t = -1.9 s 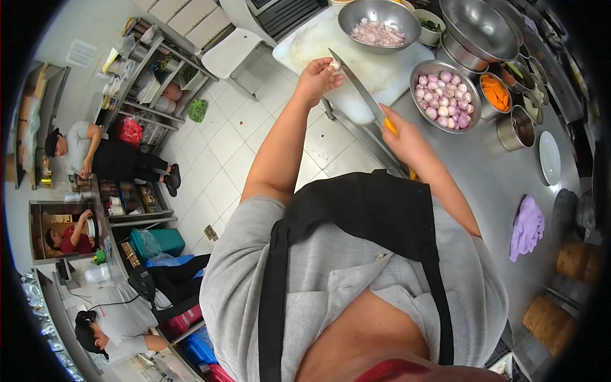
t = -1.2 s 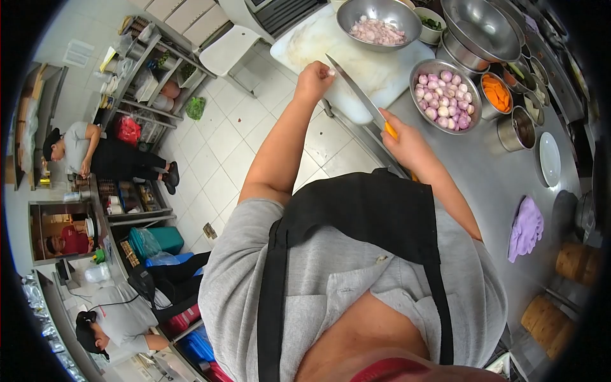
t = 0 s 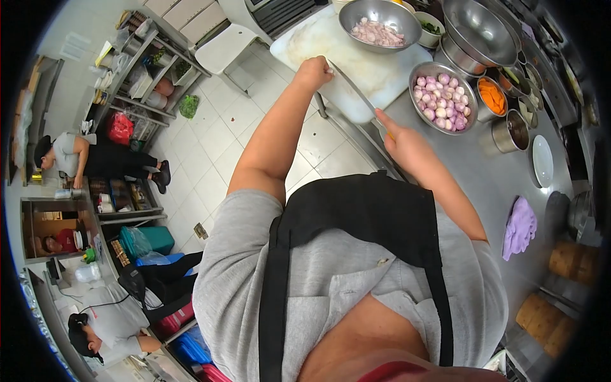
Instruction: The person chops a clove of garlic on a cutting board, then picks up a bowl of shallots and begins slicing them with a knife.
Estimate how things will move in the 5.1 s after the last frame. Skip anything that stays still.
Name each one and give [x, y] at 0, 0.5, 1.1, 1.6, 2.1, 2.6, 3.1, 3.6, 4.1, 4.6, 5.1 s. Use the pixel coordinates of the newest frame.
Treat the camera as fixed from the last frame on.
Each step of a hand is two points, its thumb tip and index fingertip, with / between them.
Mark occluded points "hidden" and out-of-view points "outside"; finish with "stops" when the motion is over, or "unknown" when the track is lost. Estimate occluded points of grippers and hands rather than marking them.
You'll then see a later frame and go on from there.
chef's knife with yellow handle: [371, 108] [362, 105] [363, 105] [364, 107] [370, 113] [367, 111] [369, 114] [364, 110] [369, 116] [366, 112] [357, 102]
right hand: [390, 137]/[380, 109] [377, 127]/[368, 102] [378, 127]/[368, 101] [380, 133]/[371, 106] [388, 137]/[379, 108] [385, 137]/[375, 110] [387, 139]/[378, 111] [381, 135]/[372, 106] [387, 140]/[376, 112] [384, 137]/[374, 108] [371, 124]/[360, 96]

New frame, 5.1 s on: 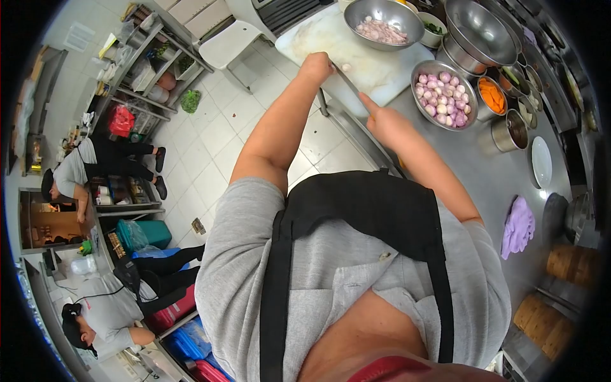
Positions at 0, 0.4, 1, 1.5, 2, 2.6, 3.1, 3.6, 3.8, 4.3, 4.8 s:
chef's knife with yellow handle: [360, 95] [369, 104] [368, 103] [365, 99] [363, 96] [384, 114] [376, 116] [384, 120] [380, 125] [374, 122] [369, 115]
right hand: [373, 117]/[363, 90] [388, 130]/[380, 102] [384, 127]/[375, 99] [381, 123]/[370, 95] [376, 117]/[367, 90] [407, 140]/[395, 110] [391, 135]/[383, 109] [396, 133]/[390, 113] [398, 136]/[389, 120] [388, 129]/[381, 115] [378, 120]/[374, 106]

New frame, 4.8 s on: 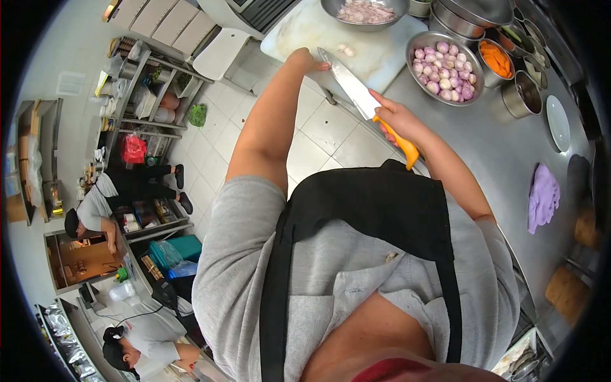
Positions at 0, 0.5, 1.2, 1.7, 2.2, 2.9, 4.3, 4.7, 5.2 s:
chef's knife with yellow handle: [368, 105] [365, 110] [377, 112] [381, 117] [377, 114] [376, 112] [385, 116] [375, 111] [379, 115]
right hand: [378, 109]/[372, 93] [379, 115]/[369, 97] [391, 117]/[384, 101] [394, 123]/[387, 107] [391, 120]/[383, 104] [390, 118]/[383, 102] [398, 119]/[387, 101] [386, 119]/[380, 101] [393, 122]/[384, 103]

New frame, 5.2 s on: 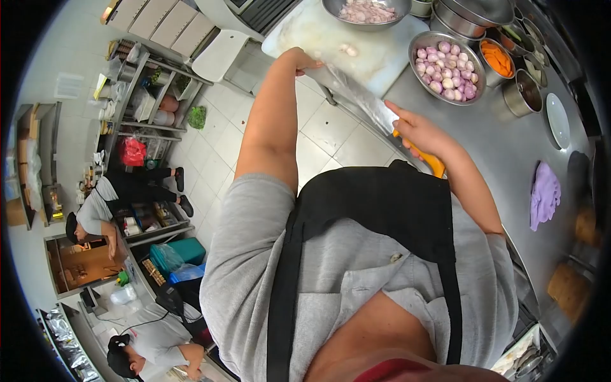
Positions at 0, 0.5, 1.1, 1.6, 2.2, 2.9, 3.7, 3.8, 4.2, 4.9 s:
chef's knife with yellow handle: [384, 116] [377, 113] [372, 111] [368, 108] [393, 101] [407, 96] [381, 95] [384, 95] [386, 96] [312, 95]
left hand: [321, 62]/[308, 64] [324, 63]/[306, 64] [324, 66]/[305, 59] [326, 64]/[306, 57] [323, 57]/[305, 55] [340, 65]/[358, 53] [364, 85]/[383, 72] [357, 80]/[375, 68] [288, 62]/[286, 53] [280, 79]/[284, 74]
right hand: [398, 122]/[388, 103] [391, 118]/[381, 101] [384, 114]/[376, 99] [381, 112]/[371, 96] [405, 109]/[392, 88] [425, 121]/[414, 101] [398, 120]/[410, 70] [401, 122]/[413, 72] [404, 123]/[417, 75] [339, 114]/[330, 94]

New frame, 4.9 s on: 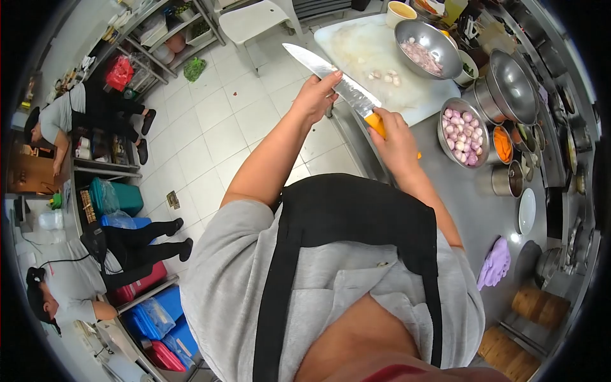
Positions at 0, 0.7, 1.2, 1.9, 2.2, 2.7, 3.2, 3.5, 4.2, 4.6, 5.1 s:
chef's knife with yellow handle: [360, 99] [391, 103] [402, 109] [378, 108] [386, 98] [504, 154] [517, 172] [516, 178] [415, 131] [416, 133] [409, 120]
peeled purple shallot: hidden hidden hidden hidden hidden hidden hidden [471, 114] [379, 78] stops
left hand: [339, 70]/[337, 67] [273, 116]/[273, 103] [379, 102]/[364, 59] [389, 71]/[378, 55] [390, 55]/[383, 45] [448, 42]/[444, 35] [463, 117]/[467, 114] [468, 115]/[476, 104] [384, 78]/[378, 71] stops
right hand: [374, 127]/[378, 107] [397, 127]/[401, 114] [409, 125]/[414, 117] [384, 119]/[387, 107] [393, 108]/[393, 93] [503, 175]/[508, 153] [515, 192]/[522, 171] [513, 196]/[520, 176] [418, 149]/[422, 126] [420, 161]/[423, 137] [413, 145]/[414, 120]

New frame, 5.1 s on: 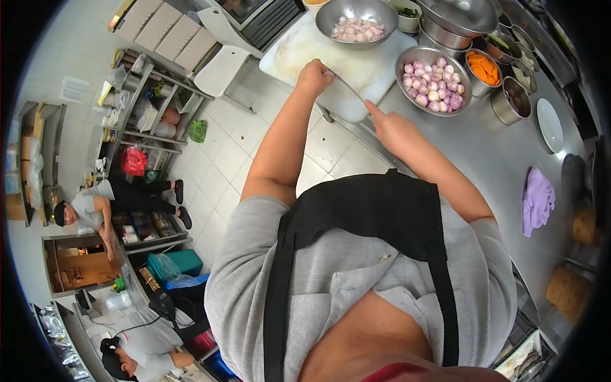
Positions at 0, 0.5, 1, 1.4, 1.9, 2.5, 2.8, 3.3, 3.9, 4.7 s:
right hand: [378, 123]/[368, 98] [377, 120]/[366, 96] [377, 118]/[366, 96] [391, 133]/[379, 107] [383, 122]/[368, 100] [387, 132]/[377, 106] [385, 131]/[377, 104] [377, 124]/[367, 100] [379, 127]/[370, 102] [387, 132]/[377, 105]

